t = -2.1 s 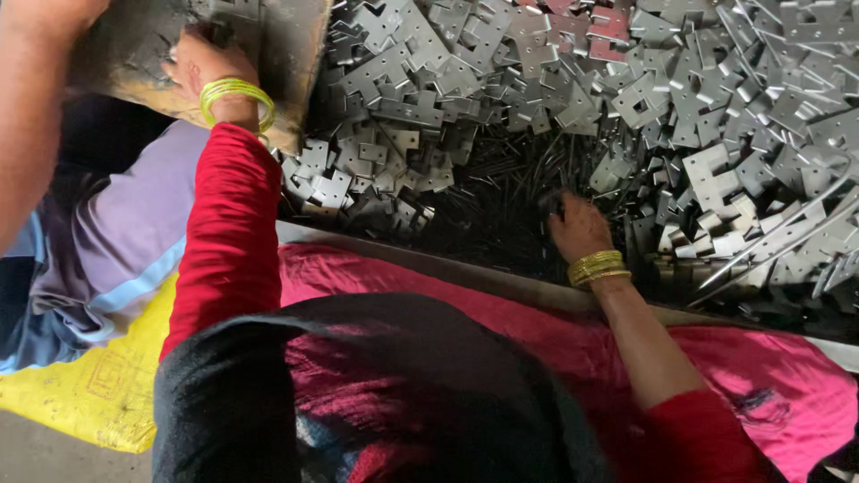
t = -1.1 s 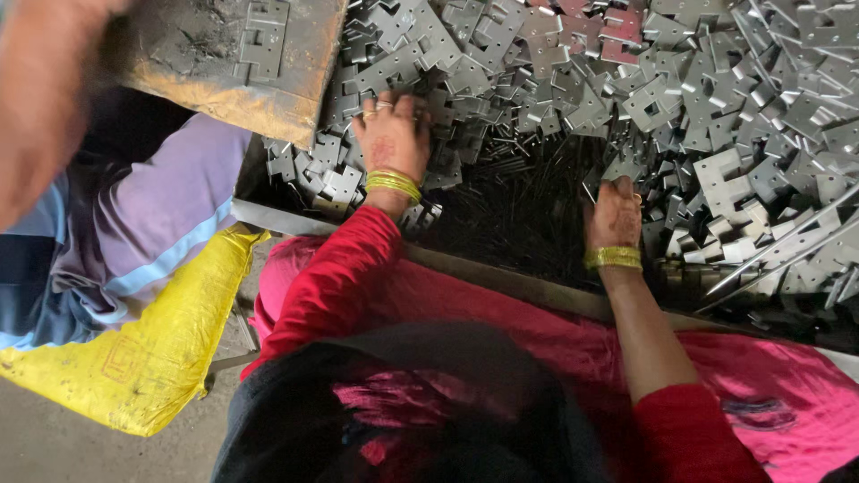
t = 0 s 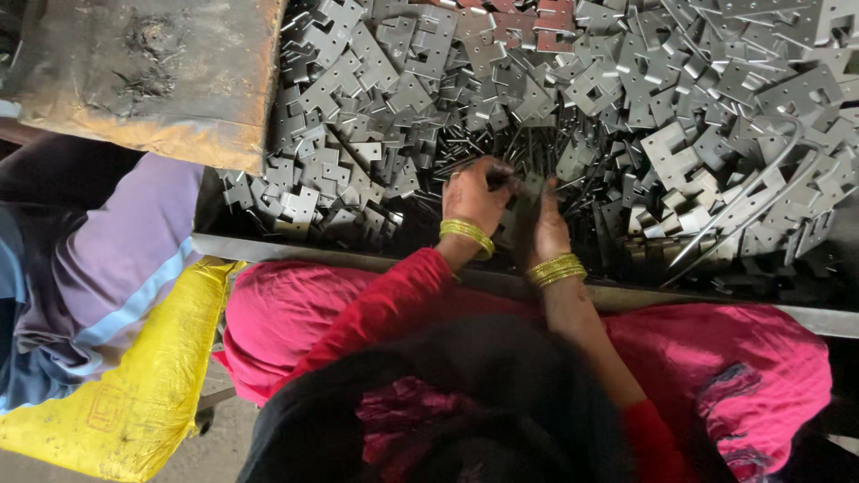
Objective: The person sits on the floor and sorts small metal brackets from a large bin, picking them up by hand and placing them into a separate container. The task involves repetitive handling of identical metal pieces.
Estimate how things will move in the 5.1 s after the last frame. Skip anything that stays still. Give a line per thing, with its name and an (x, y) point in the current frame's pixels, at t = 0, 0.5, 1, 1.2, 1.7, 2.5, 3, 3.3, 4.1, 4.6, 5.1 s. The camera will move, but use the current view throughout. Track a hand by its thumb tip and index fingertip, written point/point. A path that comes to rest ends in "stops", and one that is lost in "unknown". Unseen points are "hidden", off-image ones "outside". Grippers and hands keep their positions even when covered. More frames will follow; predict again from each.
notched steel hinge plate: (526, 201) (464, 200) (228, 67) (187, 62) (192, 72) (192, 72) (192, 72) hidden hidden hidden hidden
notched steel hinge plate: hidden (658, 144) (609, 159) (624, 163) (602, 170) (522, 165) (534, 161) (561, 160) (508, 215) (443, 193) (220, 41)
left hand: (512, 186)/(504, 169) (457, 201)/(458, 192) (230, 81)/(209, 59) (183, 82)/(150, 70) (489, 198)/(492, 190) (468, 180)/(428, 149) (364, 167)/(358, 164) (391, 120)/(385, 96) (470, 153)/(463, 146) (442, 196)/(442, 186) (225, 65)/(208, 51)
right hand: (546, 187)/(517, 191) (619, 167)/(677, 150) (592, 165)/(621, 158) (607, 152)/(619, 158) (606, 179)/(594, 167) (533, 186)/(520, 152) (535, 181)/(551, 173) (552, 174)/(555, 168) (508, 194)/(504, 193) (482, 177)/(485, 170) (564, 244)/(553, 218)

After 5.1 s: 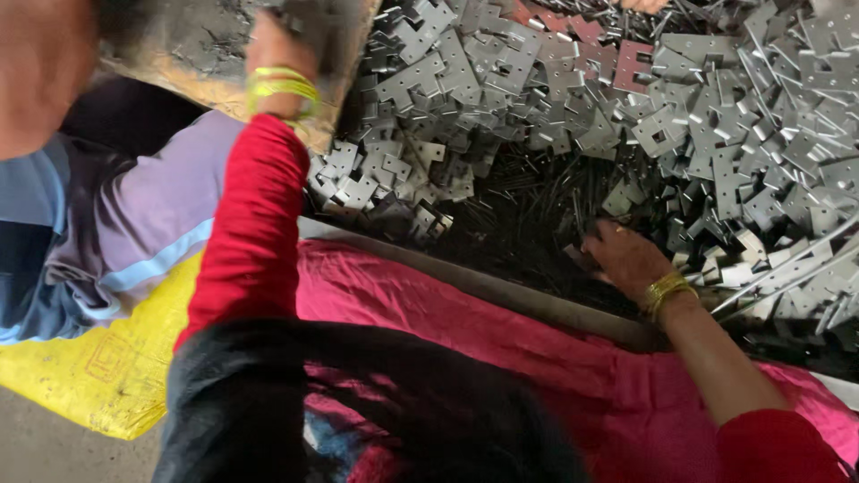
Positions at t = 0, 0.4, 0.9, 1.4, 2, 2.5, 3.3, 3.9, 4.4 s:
notched steel hinge plate: (306, 20) (273, 49) (273, 49) (273, 49) (273, 49) hidden hidden hidden hidden
notched steel hinge plate: hidden (535, 165) (605, 204) (595, 244) (547, 223) (541, 218) (451, 202) (261, 52) (286, 52)
notched steel hinge plate: hidden hidden hidden hidden hidden hidden hidden (480, 209) (607, 208)
left hand: (296, 44)/(280, 27) (331, 103)/(291, 56) (512, 102)/(508, 71) (506, 160)/(509, 134) (469, 156)/(458, 106) (457, 129)/(473, 106) (450, 200)/(449, 194) (259, 52)/(236, 35) (458, 149)/(464, 149)
right hand: (599, 276)/(592, 248) (520, 174)/(532, 164) (585, 211)/(600, 200) (598, 232)/(595, 216) (541, 216)/(539, 206) (537, 211)/(536, 196) (510, 173)/(516, 171) (505, 206)/(502, 194) (635, 207)/(619, 184)

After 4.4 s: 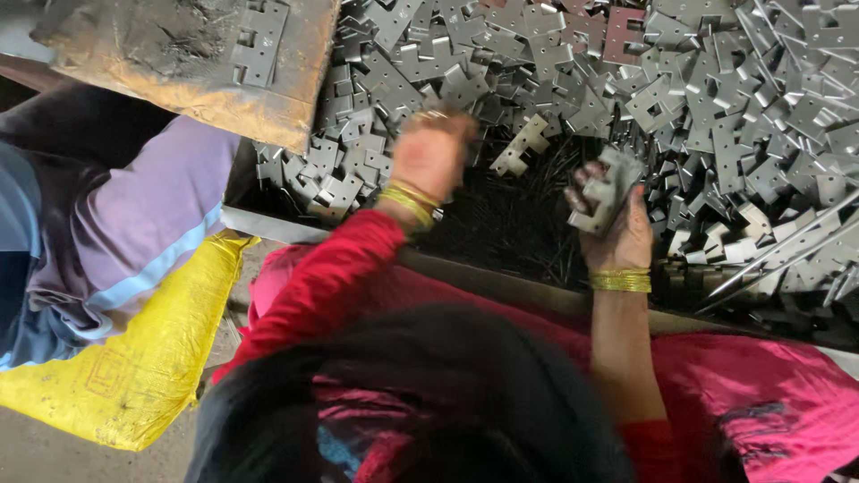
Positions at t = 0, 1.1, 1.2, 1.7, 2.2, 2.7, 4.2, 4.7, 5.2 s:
notched steel hinge plate: (604, 190) (581, 156) (597, 170) (559, 198) (532, 194) (233, 32) (237, 43) stops
notched steel hinge plate: hidden (423, 159) (436, 157) (525, 175) (522, 196) hidden hidden hidden hidden
notched steel hinge plate: hidden hidden hidden hidden hidden hidden hidden (576, 217) (627, 254)
left hand: (447, 135)/(454, 134) (402, 169)/(394, 144) (415, 173)/(410, 149) (504, 184)/(499, 165) (513, 218)/(507, 191) (241, 56)/(215, 28) (428, 139)/(415, 115) (434, 136)/(435, 106) (560, 196)/(529, 195)
right hand: (634, 189)/(617, 164) (551, 165)/(558, 154) (583, 153)/(584, 150) (547, 188)/(538, 190) (536, 190)/(527, 200) (657, 214)/(661, 221) (530, 185)/(551, 180) (590, 192)/(585, 190) (621, 241)/(620, 228)

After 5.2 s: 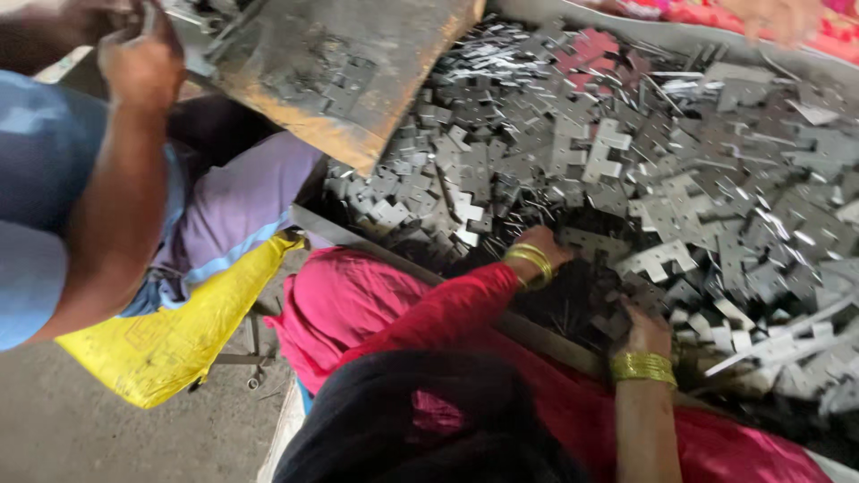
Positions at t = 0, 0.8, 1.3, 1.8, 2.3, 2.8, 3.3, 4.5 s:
notched steel hinge plate: (628, 306) (588, 299) (513, 244) (347, 64) (337, 82) hidden hidden hidden
notched steel hinge plate: hidden hidden hidden (645, 225) (627, 256) (524, 230) (616, 259) (354, 67)
left hand: (572, 250)/(544, 246) (538, 244)/(532, 240) (503, 244)/(503, 233) (334, 78)/(320, 61) (532, 223)/(537, 214) (449, 167)/(449, 148) (503, 169)/(490, 152) (353, 97)/(346, 83)
right hand: (623, 295)/(623, 284) (597, 284)/(594, 289) (541, 232)/(546, 235) (632, 238)/(694, 235) (642, 243)/(632, 240) (534, 234)/(533, 229) (643, 237)/(632, 241) (586, 252)/(603, 224)

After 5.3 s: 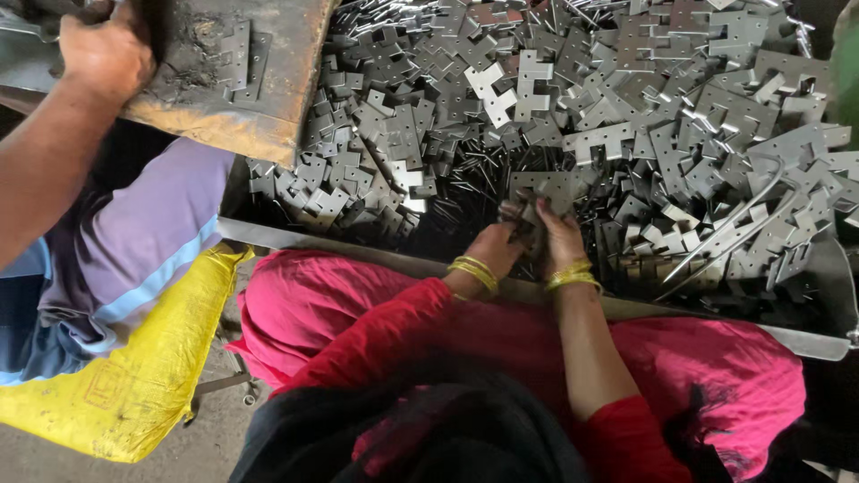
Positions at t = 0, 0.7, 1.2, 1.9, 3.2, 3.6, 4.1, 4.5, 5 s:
notched steel hinge plate: (534, 217) (571, 168) (552, 216) (516, 210) (206, 68) hidden hidden hidden hidden
notched steel hinge plate: hidden hidden hidden hidden (600, 168) (588, 167) (632, 200) (531, 221) (511, 220)
left hand: (525, 238)/(515, 234) (460, 116)/(455, 103) (454, 128)/(455, 116) (495, 228)/(492, 190) (301, 121)/(267, 97) (459, 202)/(461, 191) (511, 202)/(507, 205) (467, 196)/(461, 185) (507, 220)/(496, 210)
right hand: (543, 198)/(527, 195) (549, 182)/(555, 177) (558, 192)/(553, 204) (526, 208)/(517, 202) (575, 184)/(581, 180) (571, 193)/(584, 191) (662, 176)/(648, 182) (526, 204)/(528, 202) (539, 197)/(532, 215)

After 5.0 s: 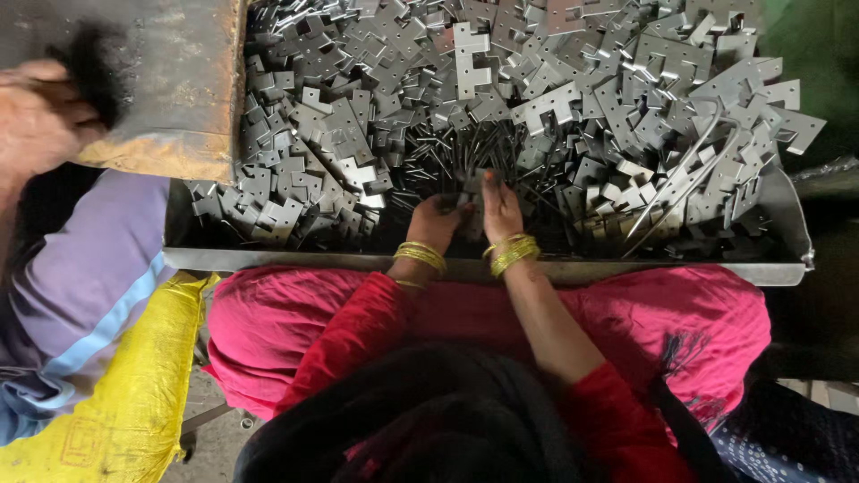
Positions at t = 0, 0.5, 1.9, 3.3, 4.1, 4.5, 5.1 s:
notched steel hinge plate: (472, 201) (414, 185) (176, 92) hidden hidden hidden hidden
notched steel hinge plate: hidden hidden hidden (754, 162) (673, 167) (534, 213) (555, 133)
left hand: (467, 203)/(456, 193) (395, 186)/(384, 179) (462, 185)/(449, 173) (611, 225)/(597, 187) (499, 192)/(478, 174) (460, 187)/(445, 178) (358, 172)/(361, 155)
right hand: (497, 174)/(494, 193) (585, 177)/(587, 184) (549, 121)/(546, 103) (723, 175)/(731, 168) (661, 168)/(662, 155) (547, 188)/(533, 195) (529, 139)/(546, 148)

